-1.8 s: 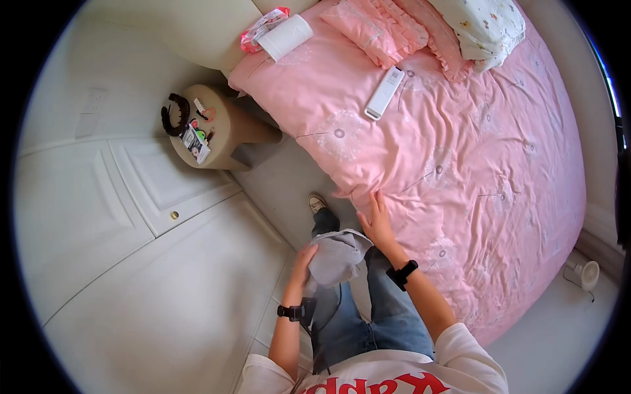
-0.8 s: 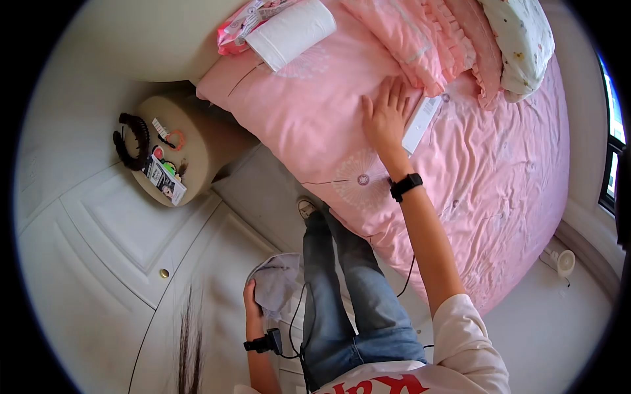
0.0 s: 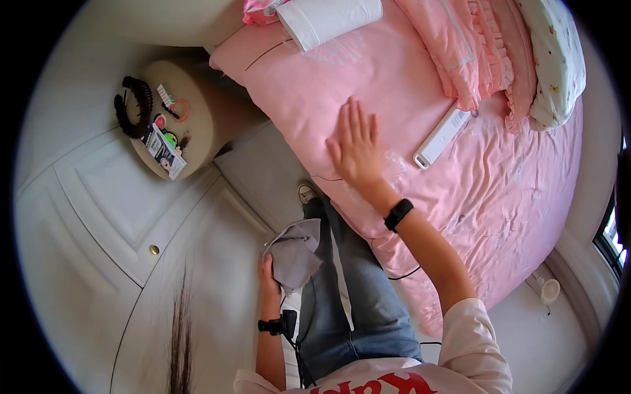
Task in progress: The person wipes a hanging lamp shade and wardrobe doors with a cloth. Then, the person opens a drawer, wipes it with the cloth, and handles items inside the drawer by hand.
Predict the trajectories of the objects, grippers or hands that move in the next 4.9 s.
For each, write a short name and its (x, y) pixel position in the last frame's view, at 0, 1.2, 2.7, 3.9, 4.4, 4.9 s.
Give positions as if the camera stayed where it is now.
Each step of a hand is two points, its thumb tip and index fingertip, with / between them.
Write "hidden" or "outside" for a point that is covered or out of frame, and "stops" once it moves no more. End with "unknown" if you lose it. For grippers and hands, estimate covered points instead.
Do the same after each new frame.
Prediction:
grey cleaning cloth: (295, 254) (328, 273) (290, 315) outside hidden hidden
left hand: (267, 255)/(272, 249) (319, 260)/(308, 254) (270, 311)/(259, 298) outside outside outside
right hand: (331, 142)/(345, 110) (326, 228)/(323, 213) (386, 268)/(393, 251) unknown

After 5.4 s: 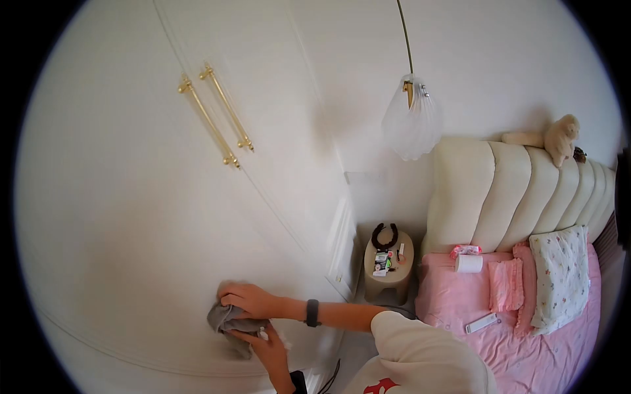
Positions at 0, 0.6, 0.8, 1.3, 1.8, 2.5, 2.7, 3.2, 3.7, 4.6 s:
grey cleaning cloth: (233, 323) (438, 227) (452, 227) (438, 173) (394, 164) (426, 136) (418, 147) (361, 128) (420, 128) (428, 182)
crumpled white tissue: (274, 340) (377, 203) (398, 179) (395, 188) (382, 188) (363, 189) stops
frosted shell-shaped pendant lamp: (412, 120) (412, 120) (412, 120) (406, 125) (404, 132) (382, 127) (379, 131) (383, 126) (383, 132) (385, 135)
left hand: (267, 326)/(229, 328) (379, 188)/(373, 181) (404, 165)/(391, 158) (405, 171)/(402, 166) (396, 196)/(395, 182) (366, 172)/(369, 173) (362, 175)/(364, 174) (367, 175)/(365, 167) (358, 170)/(363, 171) (351, 166)/(357, 169)
right hand: (234, 316)/(228, 304) (444, 204)/(437, 209) (472, 212)/(463, 212) (459, 168)/(455, 163) (375, 184)/(401, 155) (416, 143)/(436, 131) (408, 160)/(426, 140) (357, 140)/(359, 124) (423, 129)/(432, 112) (416, 184)/(429, 178)

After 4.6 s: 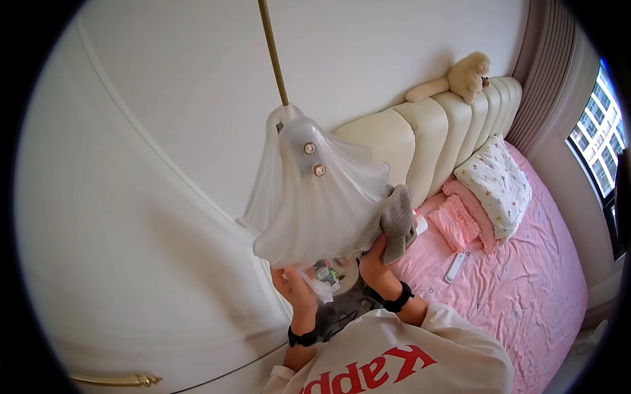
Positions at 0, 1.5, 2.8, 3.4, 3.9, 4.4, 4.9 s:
grey cleaning cloth: (394, 222) (374, 220) (397, 220) (385, 235) (401, 199) (411, 181) (350, 190)
crumpled white tissue: (318, 287) (351, 298) (314, 282) (306, 251) (292, 251) hidden hidden
frosted shell-shaped pendant lamp: (314, 192) (330, 189) (354, 154) (348, 169) (340, 173) (329, 168) (316, 162)
left hand: (284, 264)/(285, 254) (364, 277)/(360, 255) (311, 258)/(310, 238) (294, 222)/(284, 205) (297, 237)/(278, 211) (288, 215)/(284, 207) (321, 222)/(321, 214)
right hand: (378, 229)/(394, 215) (374, 237)/(375, 220) (399, 194)/(407, 179) (394, 186)/(399, 172) (420, 169)/(407, 158) (430, 171)/(421, 157) (341, 207)/(341, 179)

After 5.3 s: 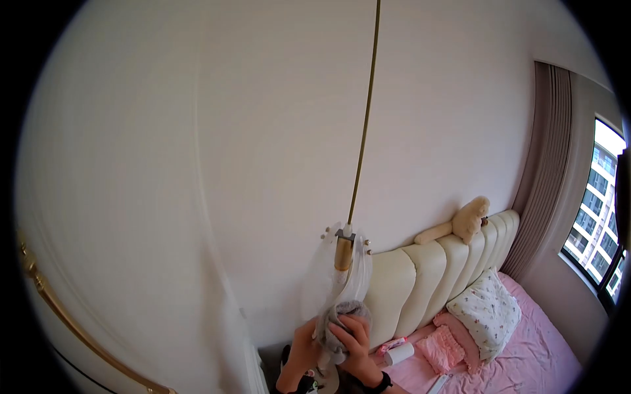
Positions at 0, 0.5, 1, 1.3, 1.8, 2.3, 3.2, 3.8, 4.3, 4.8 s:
grey cleaning cloth: (337, 331) (384, 280) (373, 337) (353, 358) (360, 357) (389, 323) (397, 270) (383, 271) (389, 284) (372, 310)
crumpled white tissue: hidden (334, 349) (326, 350) (306, 349) (340, 374) (372, 362) hidden hidden hidden hidden
frosted shell-shaped pendant lamp: (338, 276) (350, 274) (360, 276) (374, 257) stops
left hand: (329, 329)/(332, 318) (338, 322)/(336, 331) (329, 324)/(334, 319) (295, 324)/(296, 317) (341, 346)/(344, 341) (377, 341)/(374, 331) (394, 295)/(387, 291) (374, 300)/(370, 302) (379, 306)/(375, 310) (360, 335)/(356, 334)
right hand: (324, 345)/(328, 324) (380, 280)/(396, 260) (367, 340)/(381, 327) (350, 364)/(361, 349) (357, 359)/(368, 342) (390, 320)/(399, 310) (399, 265)/(406, 257) (371, 256)/(376, 247) (368, 278)/(370, 260) (362, 312)/(363, 298)

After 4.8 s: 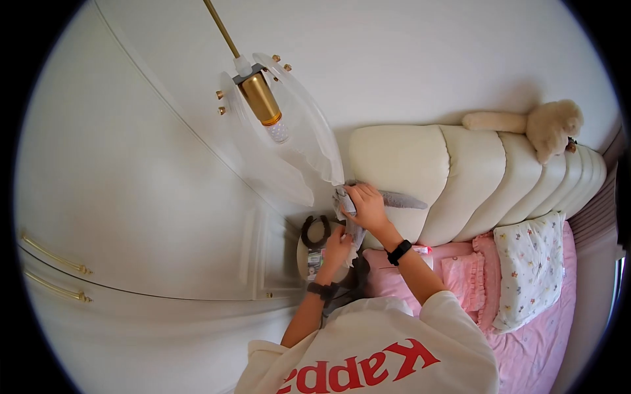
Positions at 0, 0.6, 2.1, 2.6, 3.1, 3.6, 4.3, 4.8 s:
grey cleaning cloth: (367, 207) (363, 253) (397, 170) (380, 175) (392, 183) (360, 247) (287, 281) (222, 335)
crumpled white tissue: hidden (330, 249) (393, 222) (377, 246) (365, 263) (356, 275) (290, 304) (238, 359)
left hand: (348, 233)/(345, 230) (323, 230)/(322, 229) (391, 194)/(388, 196) (368, 202)/(366, 207) (372, 209)/(371, 212) (358, 262)/(355, 261) (269, 284)/(286, 278) (222, 343)/(230, 338)
right hand: (343, 207)/(346, 188) (369, 244)/(365, 240) (387, 139)/(391, 122) (349, 149)/(348, 136) (343, 159)/(343, 154) (355, 229)/(358, 228) (288, 257)/(285, 265) (212, 315)/(210, 312)

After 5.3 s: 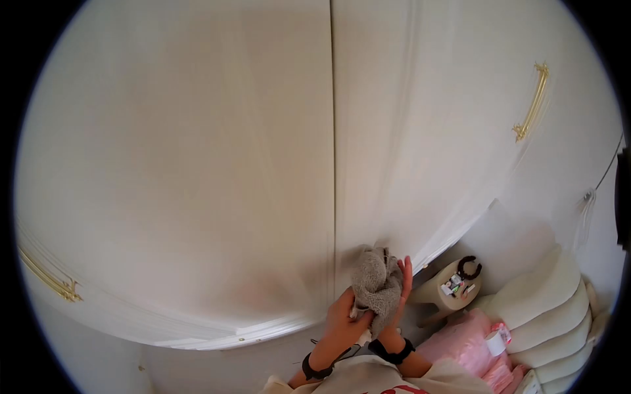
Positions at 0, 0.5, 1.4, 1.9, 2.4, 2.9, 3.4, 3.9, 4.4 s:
grey cleaning cloth: (377, 286) (270, 301) (433, 235) (469, 205) (410, 237) (265, 311) (242, 317) (238, 325) (243, 316)
crumpled white tissue: (364, 337) (285, 361) (438, 273) (463, 235) (427, 296) (297, 359) (282, 357) (264, 363) hidden
left hand: (372, 309)/(365, 283) (277, 336)/(268, 317) (446, 255)/(441, 236) (468, 233)/(465, 210) (420, 272)/(396, 251) (281, 337)/(257, 319) (258, 337)/(244, 327) (252, 346)/(232, 331) (250, 333)/(232, 318)
right hand: (390, 293)/(402, 266) (258, 306)/(257, 291) (421, 271)/(421, 251) (461, 209)/(472, 193) (404, 245)/(418, 227) (254, 326)/(256, 310) (242, 324)/(233, 317) (228, 336)/(230, 325) (233, 325)/(236, 320)

